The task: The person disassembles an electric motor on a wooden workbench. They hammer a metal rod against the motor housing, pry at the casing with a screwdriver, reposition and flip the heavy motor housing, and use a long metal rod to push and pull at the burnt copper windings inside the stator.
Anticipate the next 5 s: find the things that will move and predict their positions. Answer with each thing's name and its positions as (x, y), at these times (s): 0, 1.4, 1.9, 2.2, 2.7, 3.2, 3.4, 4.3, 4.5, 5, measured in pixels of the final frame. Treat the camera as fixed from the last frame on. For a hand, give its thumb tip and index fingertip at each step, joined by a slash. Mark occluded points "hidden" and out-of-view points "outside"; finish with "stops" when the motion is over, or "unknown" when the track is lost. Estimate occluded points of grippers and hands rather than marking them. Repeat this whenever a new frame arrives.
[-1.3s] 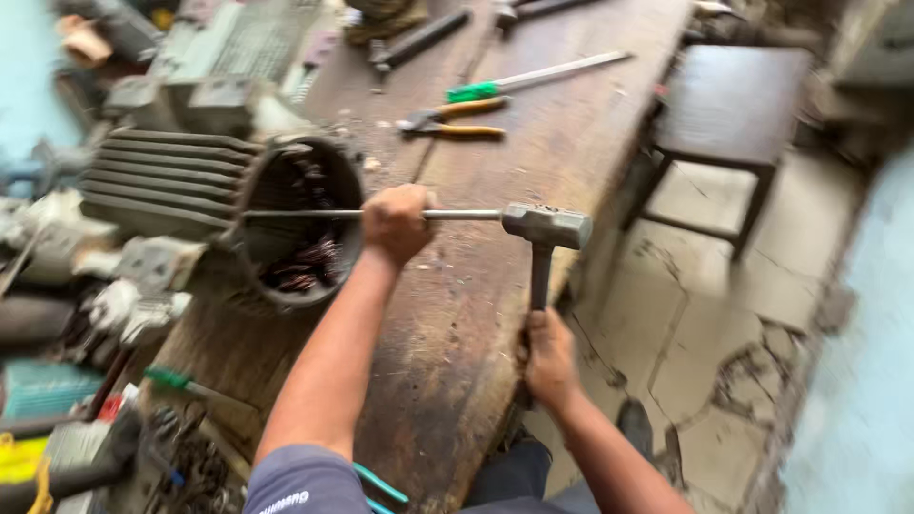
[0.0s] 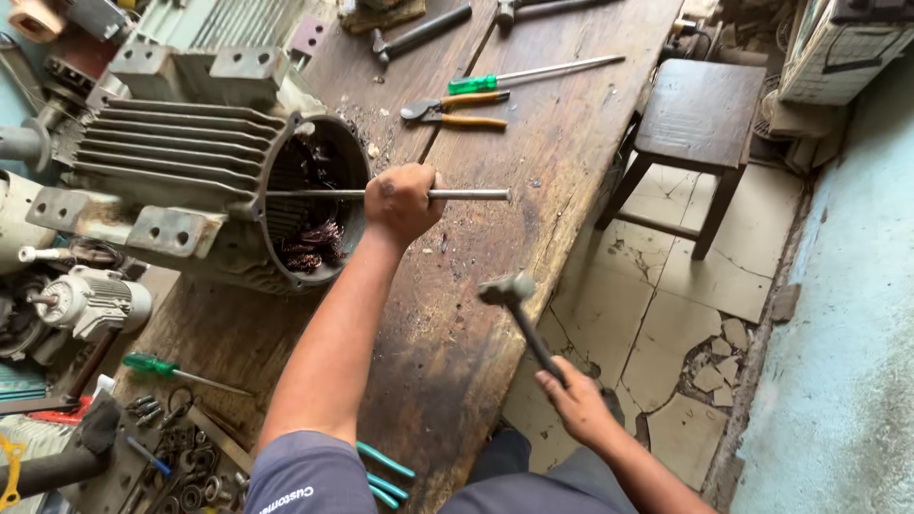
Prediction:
short-handled sledgehammer: (523, 323) (532, 244) (744, 289) (716, 284) (512, 242) (563, 247) (761, 327) (750, 336) (562, 237) (737, 312)
left hand: (435, 176)/(426, 189) (424, 166)/(411, 188) (428, 181)/(414, 197) (427, 177)/(412, 194) (426, 169)/(409, 183) (419, 167)/(409, 185) (424, 179)/(410, 196) (414, 181)/(404, 199) (423, 181)/(413, 193) (414, 183)/(405, 201)
right hand: (538, 376)/(543, 381) (575, 281)/(536, 298) (612, 305)/(589, 311) (615, 310)/(590, 310) (554, 301)/(539, 314) (595, 302)/(558, 310) (654, 329)/(608, 324) (592, 310)/(573, 322) (562, 315)/(546, 321) (691, 321)/(652, 318)

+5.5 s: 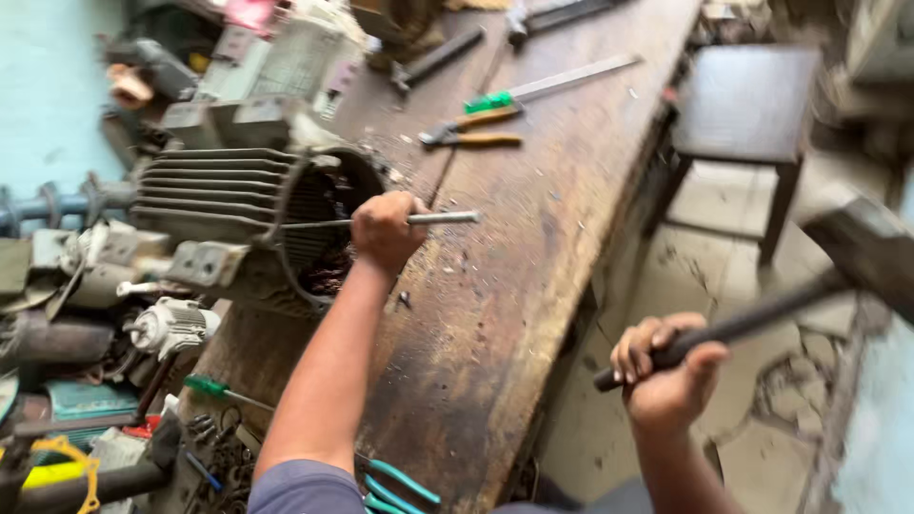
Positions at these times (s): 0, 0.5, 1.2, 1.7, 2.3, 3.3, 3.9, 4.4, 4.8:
short-handled sledgehammer: (793, 300) (633, 286) (740, 310) (616, 279) (568, 283) (525, 271) (609, 262) (744, 342) (577, 386)
left hand: (419, 200)/(410, 216) (421, 203)/(412, 220) (416, 199)/(409, 216) (426, 215)/(414, 237) (416, 212)/(409, 229) (412, 210)/(405, 224) (408, 205)/(398, 212) (407, 211)/(399, 223) (416, 191)/(404, 206)
right hand: (682, 355)/(631, 349) (582, 326)/(556, 332) (600, 326)/(576, 346) (612, 348)/(582, 350) (567, 340)/(548, 353) (544, 328)/(526, 346) (585, 318)/(568, 324) (670, 343)/(644, 340) (567, 374)/(548, 381)

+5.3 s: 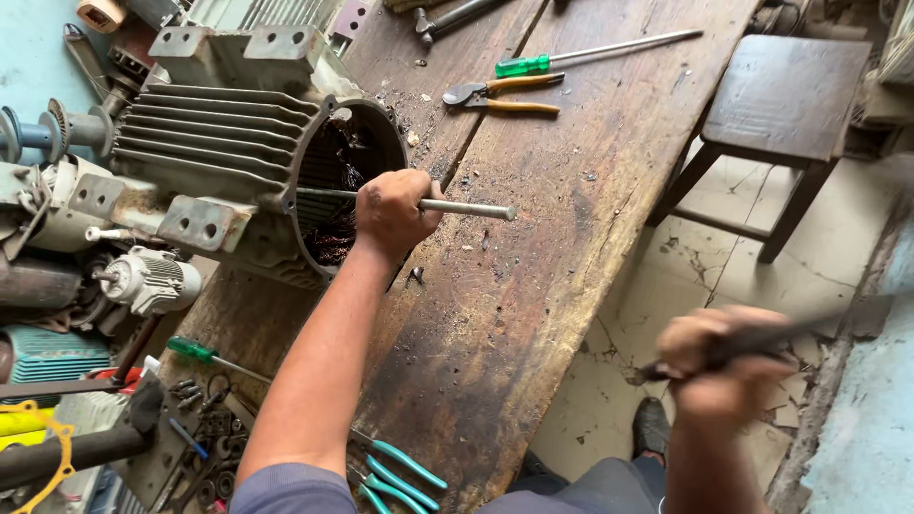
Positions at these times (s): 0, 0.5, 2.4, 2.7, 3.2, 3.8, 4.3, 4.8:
short-handled sledgehammer: (800, 330) (787, 348) (691, 264) (583, 249) (638, 256) (818, 298) (767, 332) (537, 230)
long metal rod: (380, 200) (374, 186) (372, 178) (370, 164) (376, 186) (388, 198) (375, 183) (367, 187)
left hand: (436, 185)/(420, 203) (429, 161)/(419, 175) (432, 149)/(423, 147) (418, 146)/(407, 164) (432, 172)/(422, 184) (429, 172)/(421, 191) (420, 168)/(407, 183) (426, 167)/(415, 184)
right hand: (730, 356)/(678, 319) (667, 339)/(635, 335) (650, 304)/(629, 304) (580, 312)/(566, 318) (647, 310)/(608, 320) (745, 321)/(671, 321) (703, 337)/(638, 326) (535, 305)/(537, 308)

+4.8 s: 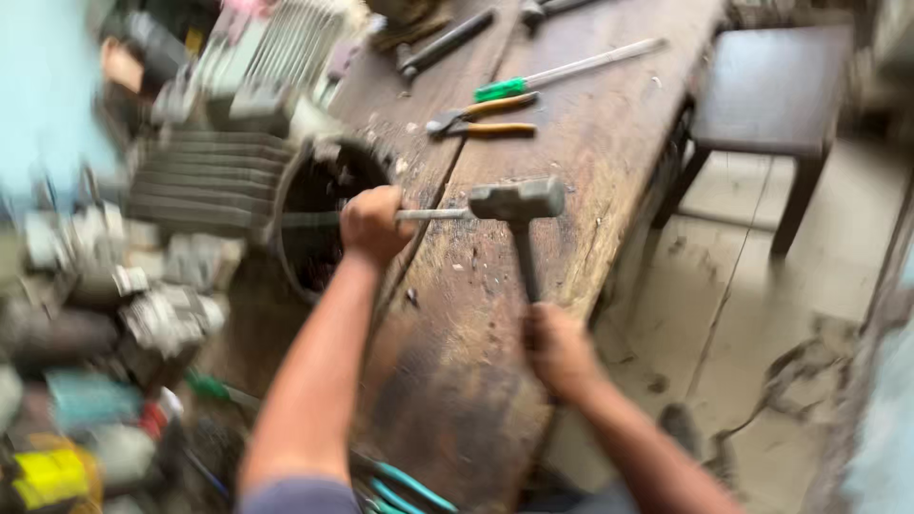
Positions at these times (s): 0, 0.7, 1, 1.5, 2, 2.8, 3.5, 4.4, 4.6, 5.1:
short-handled sledgehammer: (523, 246) (626, 250) (502, 269) (611, 254) (683, 243) (716, 325) (623, 234) (542, 273) (578, 227) (562, 242)
left hand: (412, 194)/(403, 211) (404, 211)/(393, 223) (404, 208)/(388, 219) (395, 196)/(385, 212) (397, 202)/(387, 212) (392, 204)/(382, 216) (394, 204)/(379, 213) (380, 186)/(374, 205) stops
right hand: (527, 319)/(530, 323) (602, 323)/(584, 334) (542, 316)/(528, 328) (645, 317)/(600, 324) (614, 301)/(599, 311) (581, 333)/(565, 336) (640, 290)/(602, 307) (551, 319)/(555, 318) (592, 277)/(576, 278) (593, 285)/(566, 292)

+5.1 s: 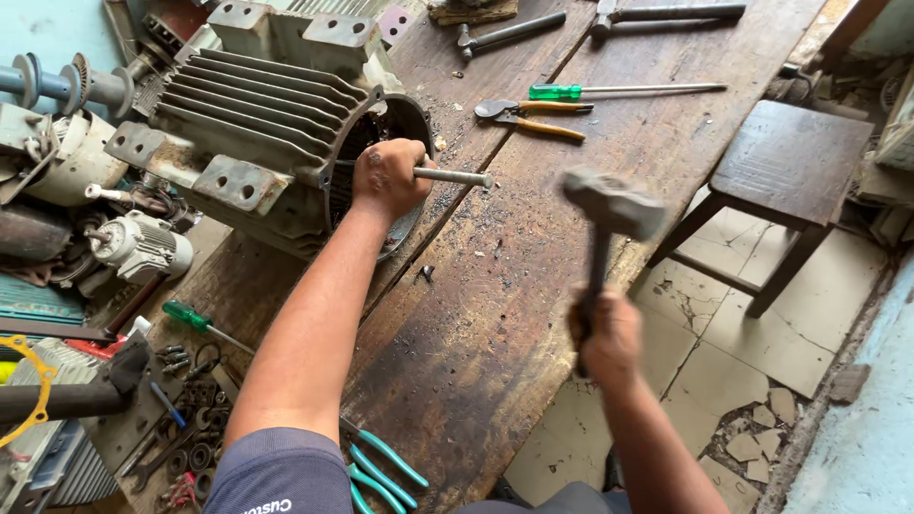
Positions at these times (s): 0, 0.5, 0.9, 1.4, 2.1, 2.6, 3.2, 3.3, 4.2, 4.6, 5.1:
short-handled sledgehammer: (600, 250) (685, 272) (746, 319) (757, 340) (661, 276) (576, 274) (659, 322) (485, 260) (564, 247) (690, 303) (479, 242)
long metal rod: (396, 168) (398, 166) (400, 175) (391, 181) (384, 188) (392, 187) (378, 188) (375, 184) (381, 188) (381, 185) (372, 183)
left hand: (426, 155)/(414, 170) (424, 155)/(412, 169) (420, 162)/(409, 178) (419, 169)/(406, 181) (414, 178)/(400, 188) (417, 177)/(404, 187) (412, 178)/(397, 185) (408, 171)/(396, 181) (413, 166)/(400, 174) (402, 172)/(393, 187) (404, 170)/(392, 174)
right hand: (623, 297)/(590, 299) (621, 312)/(582, 314) (639, 315)/(602, 307) (708, 357)/(640, 328) (605, 318)/(581, 341) (564, 299)/(539, 313) (536, 310)/(518, 318) (502, 305)/(491, 315) (545, 301)/(522, 299) (636, 327)/(595, 303) (516, 281)/(504, 302)

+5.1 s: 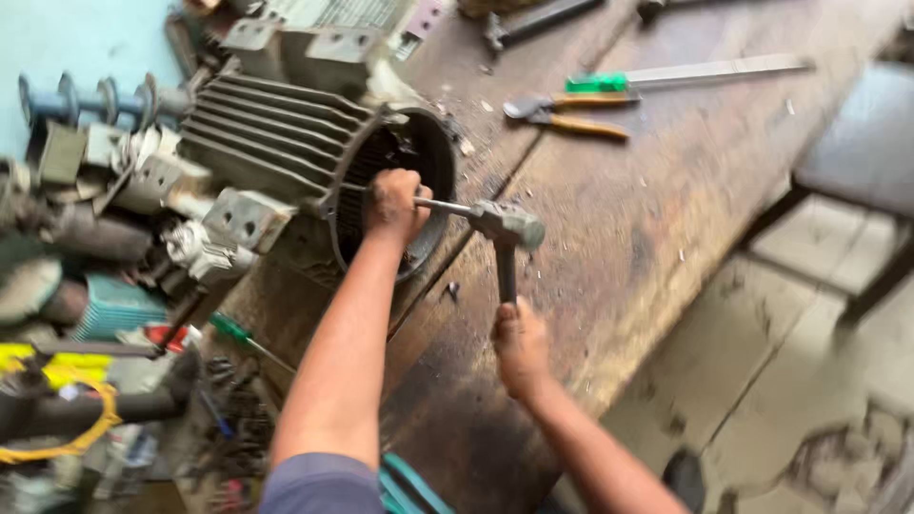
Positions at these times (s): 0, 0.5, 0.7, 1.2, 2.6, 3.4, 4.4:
short-handled sledgehammer: (506, 261) (553, 282) (564, 268) (567, 241) (675, 336) (610, 216) (610, 216)
long metal rod: (396, 197) (393, 192) (386, 190) (375, 188) (429, 238) (497, 271) (732, 52)
left hand: (428, 181)/(415, 187) (415, 179)/(404, 183) (409, 173)/(400, 172) (402, 162)/(385, 180) (532, 271)/(507, 267) (657, 342)/(615, 315) (747, 46)/(732, 55)
right hand: (548, 304)/(535, 325) (523, 303)/(512, 319) (498, 299)/(490, 315) (553, 291)/(535, 305) (654, 365)/(661, 388) (601, 270)/(599, 254) outside

